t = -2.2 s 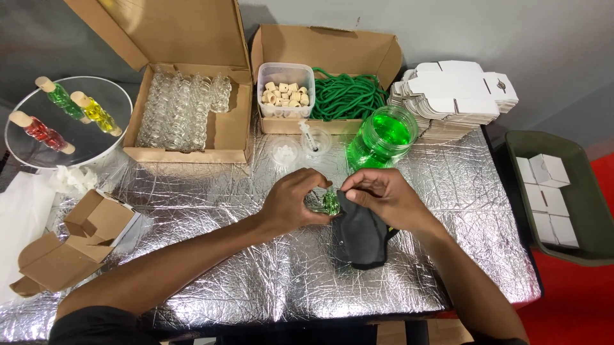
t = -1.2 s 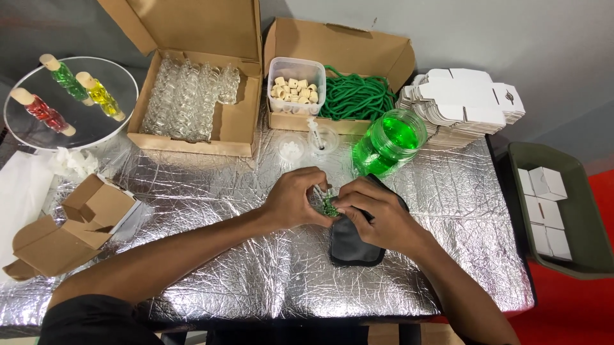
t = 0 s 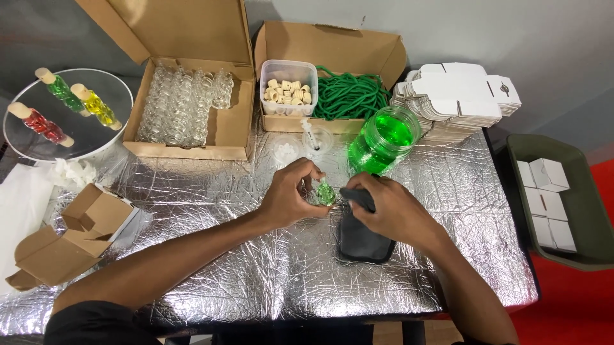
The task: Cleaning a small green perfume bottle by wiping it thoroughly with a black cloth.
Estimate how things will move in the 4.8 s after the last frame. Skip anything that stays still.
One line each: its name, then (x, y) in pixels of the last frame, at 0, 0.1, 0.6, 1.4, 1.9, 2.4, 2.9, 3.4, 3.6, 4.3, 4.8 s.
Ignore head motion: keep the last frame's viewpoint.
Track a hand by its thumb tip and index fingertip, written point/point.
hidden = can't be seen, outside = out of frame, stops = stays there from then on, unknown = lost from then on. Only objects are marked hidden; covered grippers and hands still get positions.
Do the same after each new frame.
small green perfume bottle: (324, 195) (325, 196) (326, 206) (324, 201) (326, 212) (325, 202) (327, 203) (327, 207) (327, 210) (328, 204) (327, 210)
left hand: (329, 208)/(319, 183) (328, 208)/(321, 184) (325, 219)/(322, 196) (324, 216)/(317, 193) (326, 226)/(322, 201) (326, 220)/(315, 195) (328, 217)/(318, 194) (328, 224)/(322, 198) stops
right hand: (357, 214)/(351, 192) (356, 198)/(348, 178) (341, 199)/(333, 200) (342, 220)/(334, 223) (341, 207)/(333, 204) (335, 224)/(332, 226) (345, 218)/(343, 224) (343, 199)/(331, 194) (341, 203)/(329, 198) (345, 207)/(342, 210) (339, 202)/(328, 198)

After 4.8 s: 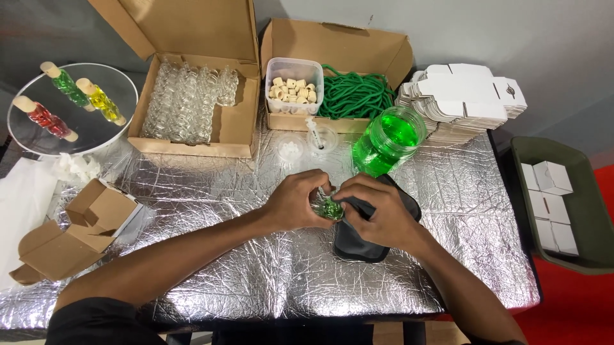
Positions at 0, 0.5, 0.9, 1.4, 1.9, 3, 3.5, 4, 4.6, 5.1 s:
small green perfume bottle: (330, 209) (328, 197) (339, 207) (338, 208) (336, 196) (333, 201) (334, 200) (333, 198) (340, 206) (340, 199)
left hand: (333, 222)/(327, 196) (336, 213)/(323, 188) (341, 220)/(343, 186) (339, 225)/(342, 185) (336, 211)/(333, 181) (332, 214)/(329, 188) (335, 215)/(330, 189) (333, 212)/(329, 186) (340, 220)/(346, 186) (339, 216)/(341, 181)
right hand: (344, 201)/(332, 197) (345, 215)/(336, 221) (353, 201)/(351, 196) (344, 204)/(354, 192) (356, 197)/(361, 172) (346, 197)/(342, 190) (351, 199)/(344, 194) (342, 213)/(340, 214) (344, 204)/(344, 199) (363, 192)/(373, 184)

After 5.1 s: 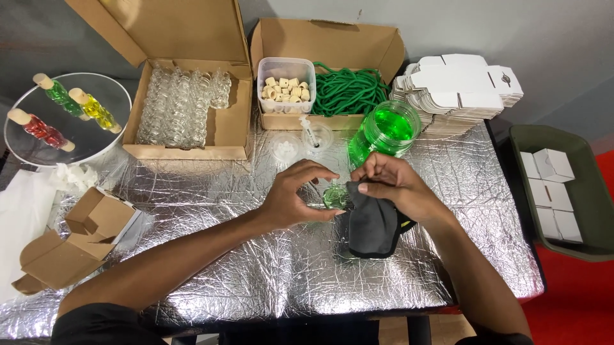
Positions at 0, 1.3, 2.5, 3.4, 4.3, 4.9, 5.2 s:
small green perfume bottle: (335, 196) (329, 195) (329, 199) (328, 204) (334, 211) stops
left hand: (335, 213)/(335, 178) (333, 209)/(332, 178) (331, 213)/(333, 183) (334, 221)/(333, 190) (335, 226)/(337, 196) (333, 223)/(334, 195) (335, 219)/(339, 187)
right hand: (358, 188)/(368, 179) (341, 214)/(340, 217) (340, 208)/(340, 208) (345, 213)/(346, 214) (358, 207)/(354, 204) (352, 203)/(352, 199) (352, 196)/(350, 192)

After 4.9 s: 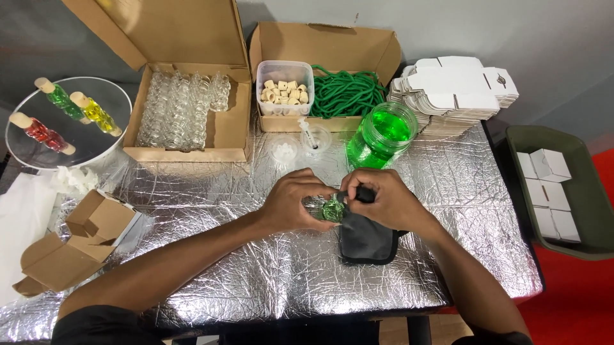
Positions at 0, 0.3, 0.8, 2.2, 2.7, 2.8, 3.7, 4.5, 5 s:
small green perfume bottle: (332, 209) (335, 207) (339, 214) (324, 196) (324, 195) (325, 195) (325, 198) (332, 202) (331, 202)
black cloth: (368, 232) (368, 231) (362, 245) (359, 226) (364, 235) stops
left hand: (332, 224)/(333, 196) (335, 220)/(338, 188) (339, 232)/(346, 193) (327, 209)/(315, 187) (329, 209)/(313, 188) (330, 209)/(313, 188) (330, 213)/(318, 191) (333, 214)/(329, 188) (330, 216)/(329, 188)
right hand: (351, 203)/(351, 200) (351, 196)/(349, 192) (334, 214)/(335, 199) (337, 195)/(335, 184) (343, 208)/(338, 200) (343, 203)/(340, 195) (338, 216)/(335, 210) (346, 197)/(340, 198) (347, 204)/(346, 205)

